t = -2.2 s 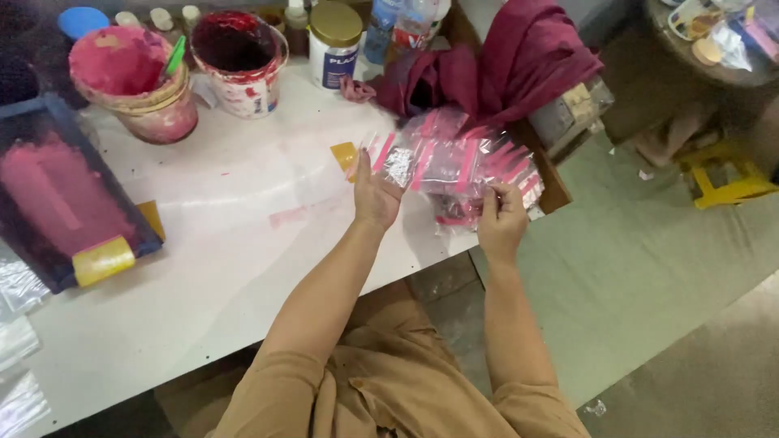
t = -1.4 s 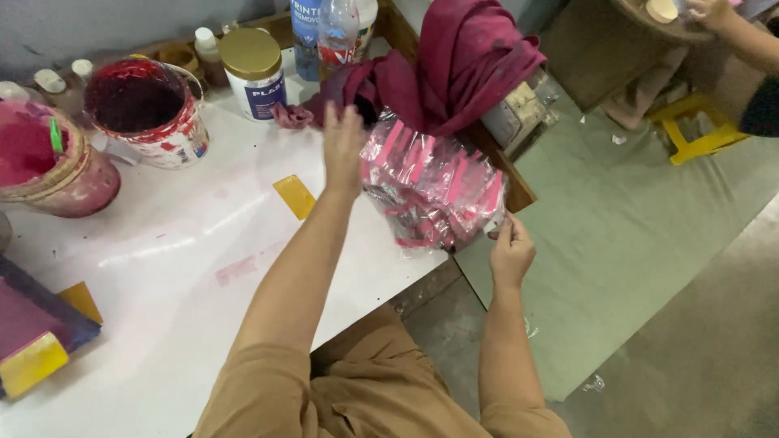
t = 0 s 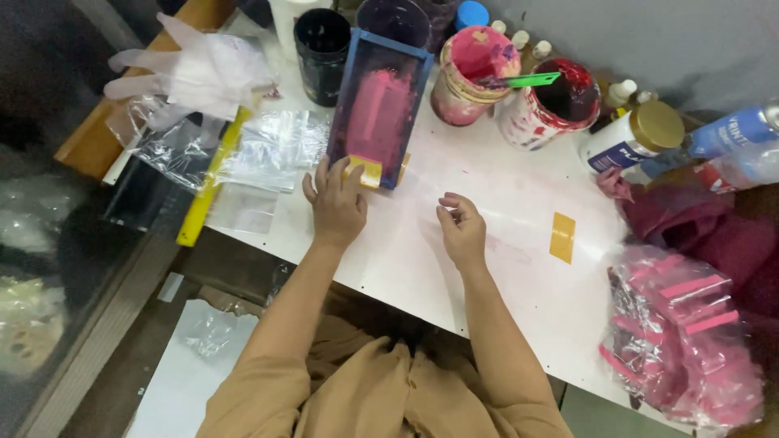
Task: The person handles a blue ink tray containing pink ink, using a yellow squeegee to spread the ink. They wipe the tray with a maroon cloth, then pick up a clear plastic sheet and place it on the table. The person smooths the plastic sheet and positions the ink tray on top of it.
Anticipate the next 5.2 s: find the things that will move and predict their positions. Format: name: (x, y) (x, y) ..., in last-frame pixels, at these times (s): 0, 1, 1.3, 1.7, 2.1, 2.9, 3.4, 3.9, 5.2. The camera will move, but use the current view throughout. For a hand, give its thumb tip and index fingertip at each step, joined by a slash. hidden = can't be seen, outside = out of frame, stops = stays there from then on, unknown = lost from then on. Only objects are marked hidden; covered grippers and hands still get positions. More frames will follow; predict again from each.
blue screen-printing ink tray: (380, 112) (383, 119) (403, 128) (431, 162) (489, 211) (513, 212) (511, 212) (511, 208) (504, 199)
yellow squeegee: (364, 172) (374, 182) (387, 191) (407, 226) (459, 264) (494, 254) (486, 250) (474, 246) (459, 239)
left hand: (356, 195)/(361, 167) (366, 189)/(371, 176) (386, 203)/(386, 190) (398, 222)/(378, 189) (449, 271)/(449, 254) (492, 260)/(497, 242) (470, 260)/(479, 243) (479, 249)/(479, 232) (459, 246)/(460, 223)
right hand: (440, 210)/(440, 203) (408, 159)/(404, 157) (426, 169)/(422, 167) (451, 203)/(447, 199) (501, 245)/(495, 243) (523, 230)/(523, 237) (528, 225)/(525, 234) (523, 224)/(521, 226) (503, 210)/(510, 216)

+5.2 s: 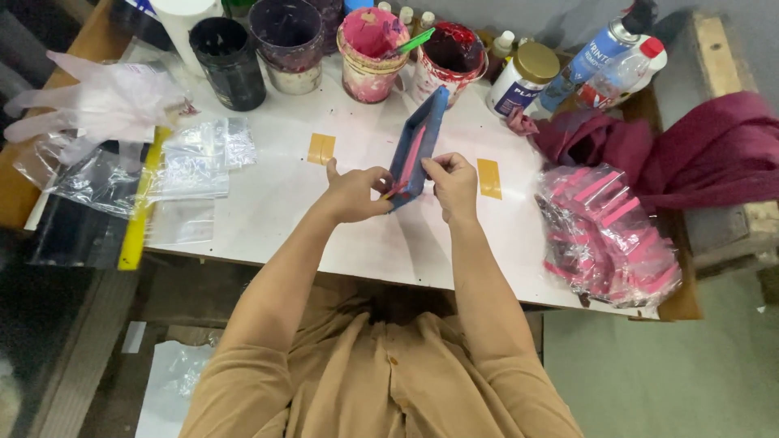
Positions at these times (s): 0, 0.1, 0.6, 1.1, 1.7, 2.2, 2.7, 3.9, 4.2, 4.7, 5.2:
blue screen-printing ink tray: (417, 146) (417, 147) (417, 148) (413, 149) (413, 147) (413, 147) (408, 148) stops
yellow squeegee: (389, 192) (391, 192) (392, 190) (378, 178) (377, 177) (376, 174) (368, 129) (372, 73) (375, 79) (384, 89) (388, 91)
maroon cloth: (669, 151) (669, 151) (669, 151) (669, 151) (669, 151) (669, 151) (669, 151) (669, 151) (669, 151) (682, 148) (687, 147)
left hand: (392, 200)/(390, 181) (387, 203)/(389, 184) (387, 198)/(387, 189) (368, 179)/(368, 176) (364, 179)/(365, 171) (362, 173)/(361, 161) (356, 132)/(367, 126) (399, 125)/(376, 80) (399, 132)/(379, 87) (402, 135)/(386, 92) (405, 133)/(389, 95)
right hand: (424, 160)/(431, 164) (425, 160)/(432, 164) (427, 161)/(434, 164) (426, 159)/(433, 162) (424, 158)/(430, 161) (425, 160)/(437, 150) (418, 157)/(418, 149) (426, 157)/(425, 145) (589, 151)/(603, 147) (677, 172)/(698, 170) (701, 176)/(703, 171)

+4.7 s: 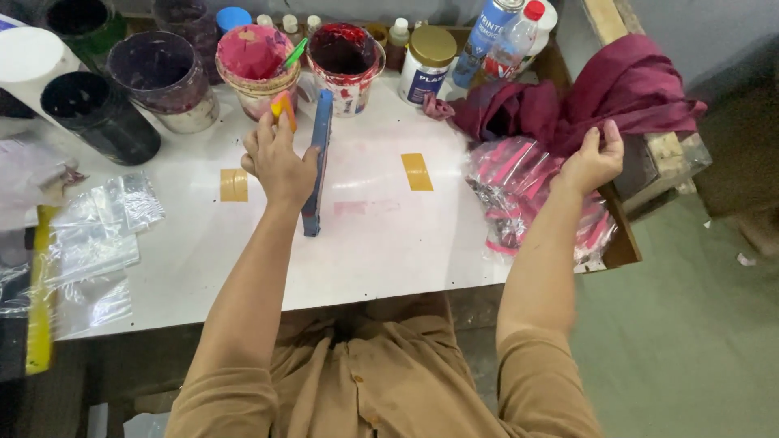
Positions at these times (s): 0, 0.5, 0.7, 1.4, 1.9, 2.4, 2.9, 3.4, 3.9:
yellow squeegee: (282, 111) (287, 113) (293, 113) (296, 114) (303, 116) (297, 114) (301, 116) (294, 118) (299, 124)
maroon cloth: (590, 103) (589, 105) (587, 103) (578, 105) (581, 106) (583, 103) (589, 117) (528, 141) (468, 161)
left hand: (316, 153)/(285, 114) (317, 150)/(289, 116) (323, 150)/(292, 115) (324, 152)/(298, 119) (327, 150)/(304, 120) (322, 149)/(300, 121) (326, 151)/(301, 119) (319, 150)/(294, 120) (313, 150)/(299, 124)
right hand: (592, 127)/(609, 121) (608, 130)/(609, 125) (679, 124)/(706, 126) (583, 107)/(576, 112) (652, 100)/(653, 106) (637, 88)/(650, 86) (497, 116)/(506, 128) (382, 150)/(382, 119) (328, 185)/(314, 164)

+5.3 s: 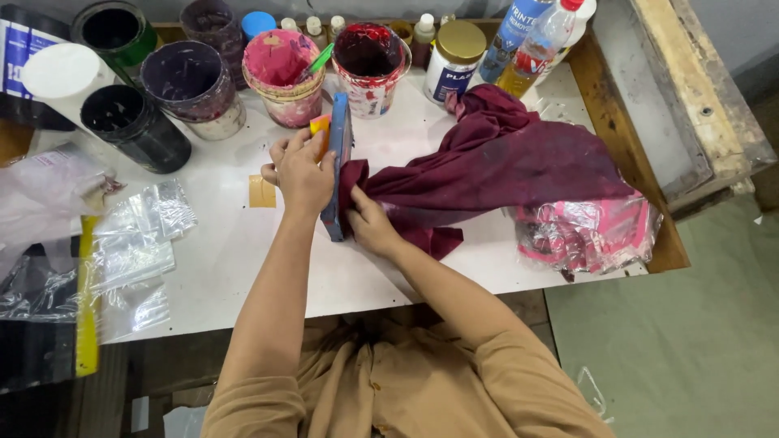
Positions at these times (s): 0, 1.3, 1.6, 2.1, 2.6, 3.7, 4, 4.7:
maroon cloth: (493, 168) (488, 160) (489, 161) (488, 160) (492, 160) (480, 171) (488, 172) (478, 173)
right hand: (350, 211)/(337, 177) (352, 164)/(342, 122) (359, 177)/(345, 137) (355, 177)/(343, 141) (354, 155)/(347, 119) (362, 251)/(343, 240) (404, 215)/(397, 192) (359, 220)/(339, 209)

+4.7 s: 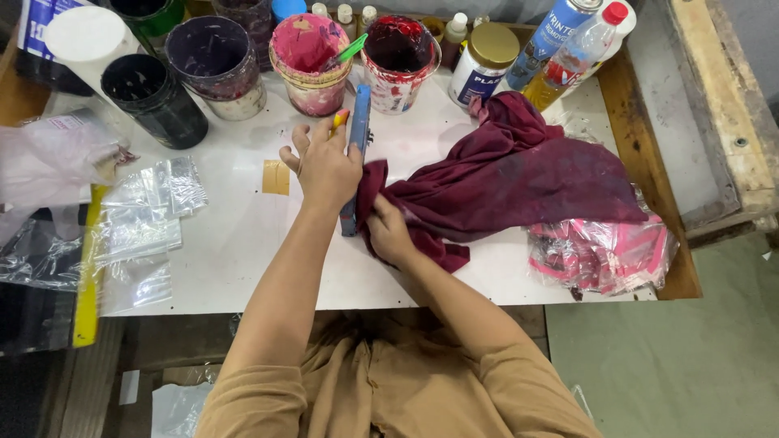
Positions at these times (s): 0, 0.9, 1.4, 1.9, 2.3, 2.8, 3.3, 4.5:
blue screen-printing ink tray: (357, 158) (364, 159) (358, 161) (354, 162) (354, 166) (355, 165) (350, 164) (374, 163)
yellow squeegee: (340, 119) (354, 120) (345, 121) (337, 122) (339, 125) (346, 126) (339, 123) (358, 123)
maroon cloth: (499, 180) (499, 175) (503, 187) (662, 85) (664, 111) (683, 109) (668, 110) (635, 136)
left hand: (353, 147)/(342, 126) (363, 150)/(354, 129) (357, 151)/(347, 128) (347, 150)/(344, 124) (349, 151)/(347, 129) (355, 153)/(352, 131) (347, 152)/(340, 132) (373, 159)/(361, 135)
right hand: (372, 215)/(354, 203) (365, 223)/(357, 192) (421, 237)/(417, 212) outside (711, 131)/(744, 108) (604, 117)/(598, 109) (515, 147)/(513, 134) (423, 172)/(420, 161)

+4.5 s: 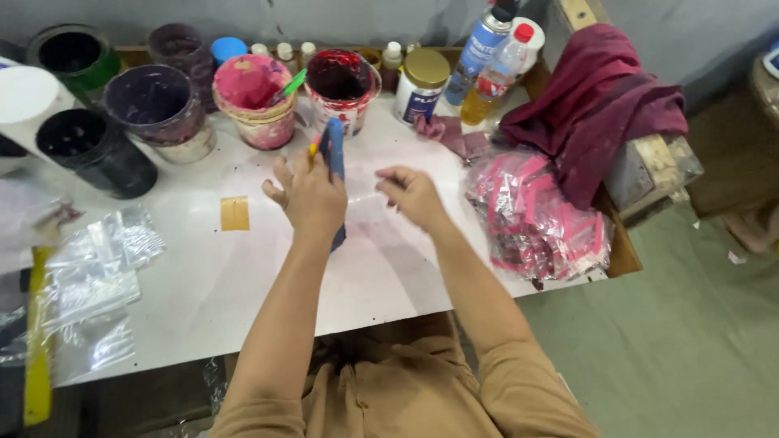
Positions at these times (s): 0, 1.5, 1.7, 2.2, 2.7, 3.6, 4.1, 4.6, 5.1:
blue screen-printing ink tray: (335, 183) (287, 216) (232, 223) (198, 231) stops
yellow squeegee: (314, 147) (204, 178) (156, 202) (127, 219) (152, 201) (186, 200) (220, 264) (221, 273) (219, 274)
left hand: (333, 179)/(318, 158) (214, 217)/(209, 186) (156, 234)/(155, 202) (126, 244)/(126, 221) (135, 216)/(150, 196) (161, 203)/(178, 185) (202, 269)/(209, 244) (208, 291)/(206, 257) (137, 295)/(88, 292)
right hand: (382, 186)/(378, 175) (322, 241)/(327, 226) (275, 244)/(279, 228) (236, 240)/(246, 224) (260, 244)/(258, 233) (264, 243)/(261, 237) (264, 244)/(262, 237) (271, 243)/(263, 237) (273, 240)/(267, 234)

